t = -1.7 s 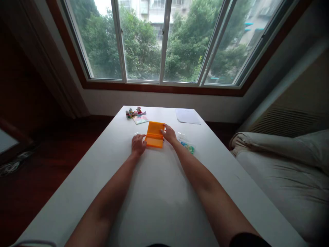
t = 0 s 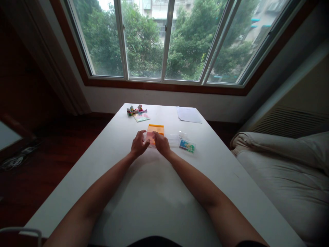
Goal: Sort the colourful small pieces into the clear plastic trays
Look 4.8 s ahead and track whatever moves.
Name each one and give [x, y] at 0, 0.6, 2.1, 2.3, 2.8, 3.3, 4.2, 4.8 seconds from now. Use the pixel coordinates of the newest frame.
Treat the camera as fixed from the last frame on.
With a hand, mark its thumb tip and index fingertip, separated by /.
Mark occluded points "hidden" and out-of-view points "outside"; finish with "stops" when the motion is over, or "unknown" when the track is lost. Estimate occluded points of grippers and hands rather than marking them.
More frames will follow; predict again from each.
clear hinged plastic tray: [149, 138] [152, 136] [139, 135] [140, 135] [137, 136] stops
clear hinged plastic tray: [173, 140] [173, 140] [174, 142] [174, 142] [172, 142] [172, 141] [159, 141] [155, 141]
left hand: [149, 140]/[147, 132] [144, 138]/[147, 135] [142, 143]/[144, 138] [145, 143]/[144, 142] [141, 142]/[141, 142] [142, 141]/[141, 140] [157, 145]/[155, 133] [159, 144]/[154, 137]
right hand: [155, 137]/[153, 133] [162, 132]/[161, 130] [171, 144]/[168, 139] [171, 144]/[167, 139] [168, 143]/[162, 138] [166, 144]/[163, 138] [162, 146]/[160, 139] [161, 146]/[158, 142]

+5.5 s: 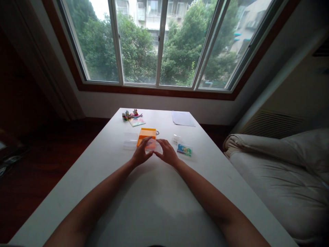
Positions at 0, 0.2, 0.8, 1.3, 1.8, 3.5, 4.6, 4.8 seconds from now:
clear hinged plastic tray: [153, 145] [154, 145] [149, 146] [152, 147] [150, 146] [151, 143] [166, 140] [167, 140]
left hand: [153, 151]/[152, 138] [152, 148]/[150, 136] [146, 140]/[148, 141] [157, 150]/[150, 139] [155, 148]/[148, 141] [152, 149]/[147, 135] [136, 145]/[139, 144] [135, 145]/[138, 144]
right hand: [155, 152]/[156, 140] [154, 152]/[157, 139] [156, 151]/[153, 145] [158, 149]/[156, 145] [157, 149]/[154, 144] [157, 151]/[155, 149] [166, 148]/[162, 146] [165, 148]/[162, 146]

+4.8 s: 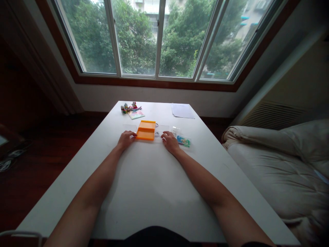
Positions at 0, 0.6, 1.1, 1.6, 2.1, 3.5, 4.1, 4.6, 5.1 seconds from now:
small clear plastic box: [176, 130] [176, 130] [176, 130] [176, 130] [177, 131] [152, 136] [151, 137] [156, 139] [155, 136]
left hand: [135, 138]/[137, 137] [135, 137]/[137, 137] [135, 137]/[137, 137] [135, 137]/[137, 137] [135, 137]/[137, 136] [150, 137]/[150, 131] [153, 139]/[149, 133] [153, 143]/[152, 133] [151, 140]/[150, 133]
right hand: [164, 140]/[161, 138] [162, 140]/[160, 138] [162, 139]/[158, 137] [164, 138]/[165, 138] [179, 130]/[178, 130] [157, 139]/[156, 135] [157, 140]/[154, 136] [163, 135]/[160, 132] [163, 133]/[164, 133]

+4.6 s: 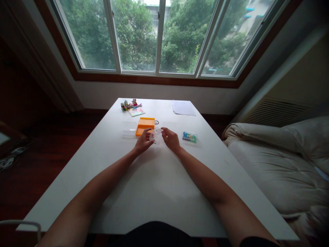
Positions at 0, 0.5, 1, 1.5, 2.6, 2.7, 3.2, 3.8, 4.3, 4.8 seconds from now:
small clear plastic box: [157, 137] [155, 133] [155, 132] [153, 130] [160, 132] stops
left hand: [154, 141]/[152, 130] [152, 138]/[150, 130] [153, 138]/[152, 132] [152, 136]/[148, 126] [134, 132]/[136, 129] [133, 133]/[135, 131] [136, 136]/[139, 134] [136, 134]/[138, 134] stops
right hand: [164, 132]/[161, 129] [163, 130]/[165, 131] [160, 134]/[158, 133] [157, 138]/[155, 134] [164, 136]/[164, 136] stops

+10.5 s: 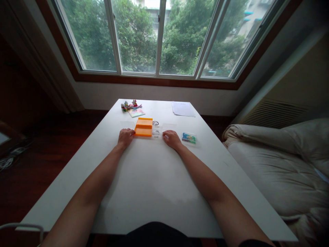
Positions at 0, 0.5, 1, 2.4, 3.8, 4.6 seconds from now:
clear box of colourful small pieces: [189, 138] [189, 138] [189, 127] [154, 140] [150, 144] [150, 144]
left hand: [133, 134]/[136, 134] [133, 133]/[135, 129] [136, 132]/[138, 128] [154, 142]/[152, 129] unknown
right hand: [165, 137]/[163, 136] [185, 138]/[185, 132] [187, 130]/[190, 124] [160, 133]/[159, 133] [156, 137]/[155, 135] [156, 141]/[155, 137]

